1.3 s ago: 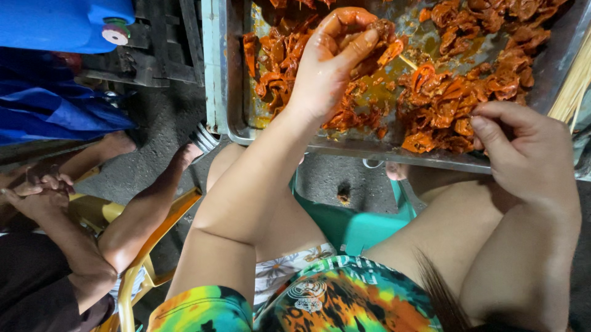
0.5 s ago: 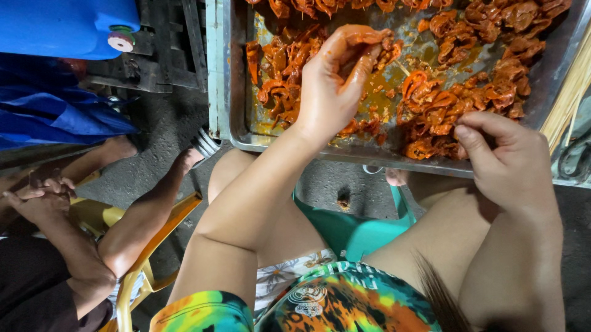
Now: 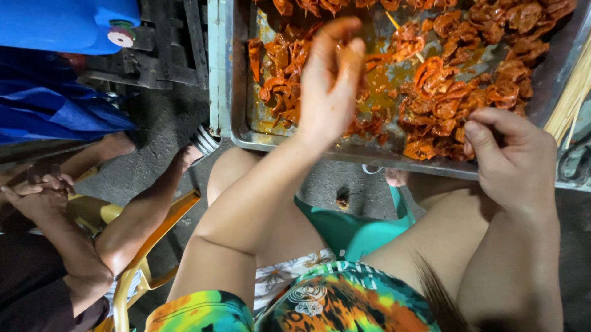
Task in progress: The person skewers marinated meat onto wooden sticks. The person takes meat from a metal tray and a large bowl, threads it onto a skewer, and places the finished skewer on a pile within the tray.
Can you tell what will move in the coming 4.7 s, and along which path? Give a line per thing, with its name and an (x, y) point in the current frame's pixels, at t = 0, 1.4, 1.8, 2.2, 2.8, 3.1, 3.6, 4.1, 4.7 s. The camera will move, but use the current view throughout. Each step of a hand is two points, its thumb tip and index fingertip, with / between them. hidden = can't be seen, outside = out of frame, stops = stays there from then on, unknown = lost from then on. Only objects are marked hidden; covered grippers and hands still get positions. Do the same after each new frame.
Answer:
wooden skewer loaded with meat: (428, 68) (407, 74) (406, 81) (408, 89) (410, 85) (418, 73) (412, 64) (410, 63) (409, 60)
curled piece of marinated meat: (407, 41) (379, 45) (376, 52) (381, 60) (386, 54) (392, 42) (388, 33) (383, 34) (383, 22)
left hand: (360, 54)/(354, 30) (350, 37)/(351, 36) (349, 41)/(351, 38) (354, 52)/(355, 38) (367, 55)/(375, 25) (361, 46)/(346, 6) (420, 85)/(406, 42) (407, 71)/(389, 15) (432, 100)/(419, 59)
right hand: (469, 125)/(467, 125) (452, 124)/(450, 119) (459, 126)/(457, 122) (458, 130)/(459, 123) (460, 130)/(459, 121) (461, 124)/(457, 115) (451, 121)/(448, 113) (453, 121)/(450, 113) (441, 112)/(441, 109)

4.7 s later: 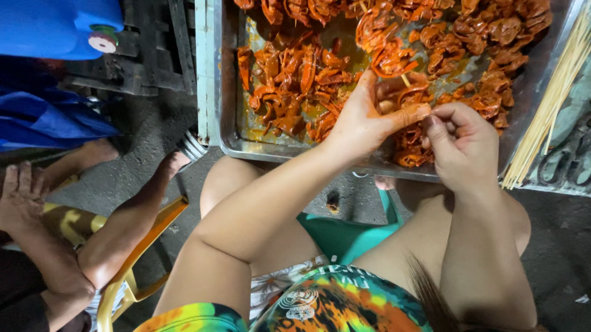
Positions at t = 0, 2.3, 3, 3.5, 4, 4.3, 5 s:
left hand: (422, 109)/(409, 68) (391, 106)/(391, 92) (390, 110)/(395, 92) (386, 107)/(393, 87) (386, 106)/(393, 83) (393, 88)/(399, 69) (322, 62)/(333, 47)
right hand: (430, 120)/(430, 116) outside outside/(296, 330) outside/(314, 320) (560, 133)/(526, 122) (551, 104)/(563, 104) outside

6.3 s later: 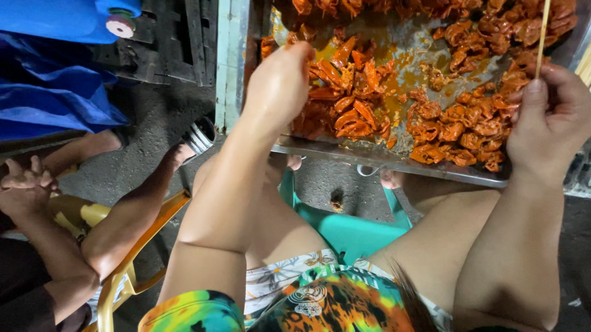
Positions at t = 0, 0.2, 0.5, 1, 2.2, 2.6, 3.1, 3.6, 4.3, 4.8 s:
thin wooden skewer: (541, 51) (541, 47) (525, 49) (520, 48) (500, 56) (494, 56) (489, 53) (491, 54) (463, 57) (416, 93)
left hand: (298, 63)/(306, 56) (316, 81)/(323, 71) (315, 93)/(314, 78) (302, 65)/(296, 59) (331, 54)/(325, 47) (326, 45)/(334, 40) (282, 45)/(291, 31) (327, 67)/(325, 49) (326, 45)/(346, 39) (359, 50)/(370, 38)
right hand: (538, 83)/(537, 74) (534, 86)/(532, 78) (524, 80)/(521, 74) (517, 77)/(519, 71) (499, 84)/(499, 74) (496, 83)/(494, 73) (491, 85)/(490, 75) (493, 82)/(490, 74) (469, 91)/(466, 81) (424, 121)/(419, 95)

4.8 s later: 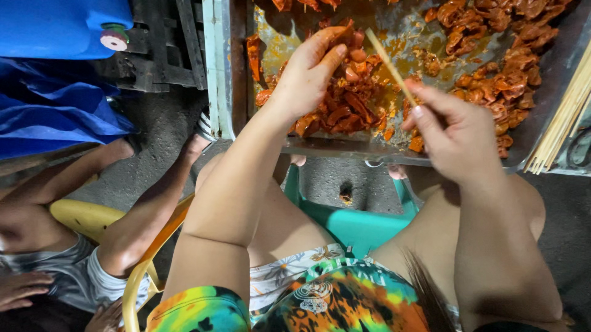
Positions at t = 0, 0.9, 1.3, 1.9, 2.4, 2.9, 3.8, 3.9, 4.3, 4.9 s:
thin wooden skewer: (404, 87) (413, 84) outside (585, 71) (574, 68) (570, 67) (567, 69) (568, 69) (577, 67) (560, 63)
strip of marinated meat: hidden hidden hidden hidden (458, 37) (470, 18) (522, 10) (522, 11) (515, 14) (506, 16)
left hand: (344, 48)/(355, 35) (383, 76)/(414, 33) (457, 26)/(467, 7) (444, 47)/(453, 44) (457, 24)/(460, 13) (462, 24)/(468, 12) (461, 7)/(474, 5) (460, 16)/(467, 8) (462, 23)/outside (474, 18)/outside
right hand: (416, 114)/(408, 88) (423, 109)/(416, 85) (584, 89)/outside (583, 84)/outside (575, 82)/(585, 51) (567, 86)/(573, 56) (568, 87)/(573, 57) (568, 87)/(571, 57) (574, 84)/(581, 55) (566, 89)/(566, 62)

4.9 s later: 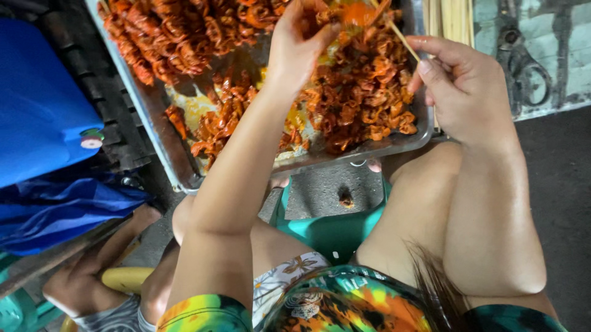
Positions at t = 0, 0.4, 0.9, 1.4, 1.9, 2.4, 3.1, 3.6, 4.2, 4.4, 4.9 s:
thin wooden skewer: (406, 44) (346, 72) (313, 83) (314, 86) (315, 85) (311, 91) (309, 90) (309, 78) (300, 90) (302, 87) (293, 82)
strip of marinated meat: (362, 15) (310, 60) (285, 75) (279, 76) (276, 73) (272, 77) (286, 65) (287, 57) (271, 70) (274, 68) (258, 60)
left hand: (335, 28)/(327, 11) (266, 63)/(268, 48) (261, 70)/(255, 56) (264, 69)/(256, 62) (257, 70)/(251, 56) (264, 78)/(255, 62) (271, 66)/(276, 56) (260, 79)/(268, 56) (255, 74)/(250, 66) (265, 85)/(260, 67) (248, 61)/(257, 47)
right hand: (424, 64)/(413, 41) (377, 94)/(362, 76) (351, 104)/(336, 89) (347, 107)/(331, 90) (347, 107)/(331, 88) (338, 108)/(324, 91) (331, 109)/(318, 91) (338, 107)/(326, 88) (326, 111)/(313, 95) (329, 110)/(317, 94) (326, 115)/(319, 105)

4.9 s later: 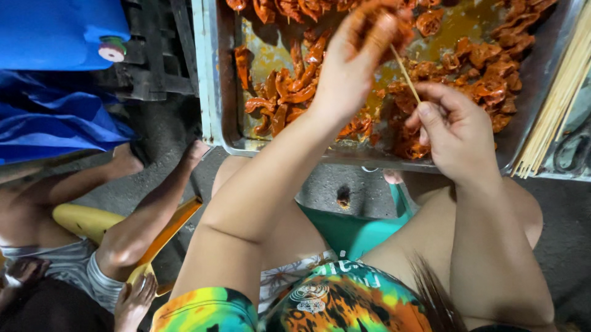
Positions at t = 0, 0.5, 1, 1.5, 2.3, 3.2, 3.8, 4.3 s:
thin wooden skewer: (401, 65) (399, 51) (427, 37) (421, 41) (420, 44) (414, 51) (410, 55) (412, 56)
strip of marinated meat: (392, 26) (413, 66) (438, 62) (433, 65) (430, 64) (425, 69) (421, 75) (422, 75)
left hand: (385, 22)/(395, 11) (416, 69)/(426, 57) (279, 89)/(274, 75) (288, 81)/(274, 56) (289, 118)/(278, 108) (301, 113)/(309, 100) (304, 92)/(306, 74) (314, 86)/(304, 64)
right hand: (423, 110)/(414, 98) (428, 109)/(425, 109) (448, 96)/(444, 100) (445, 97)/(441, 101) (443, 97)/(440, 103) (440, 101)/(436, 104) stops

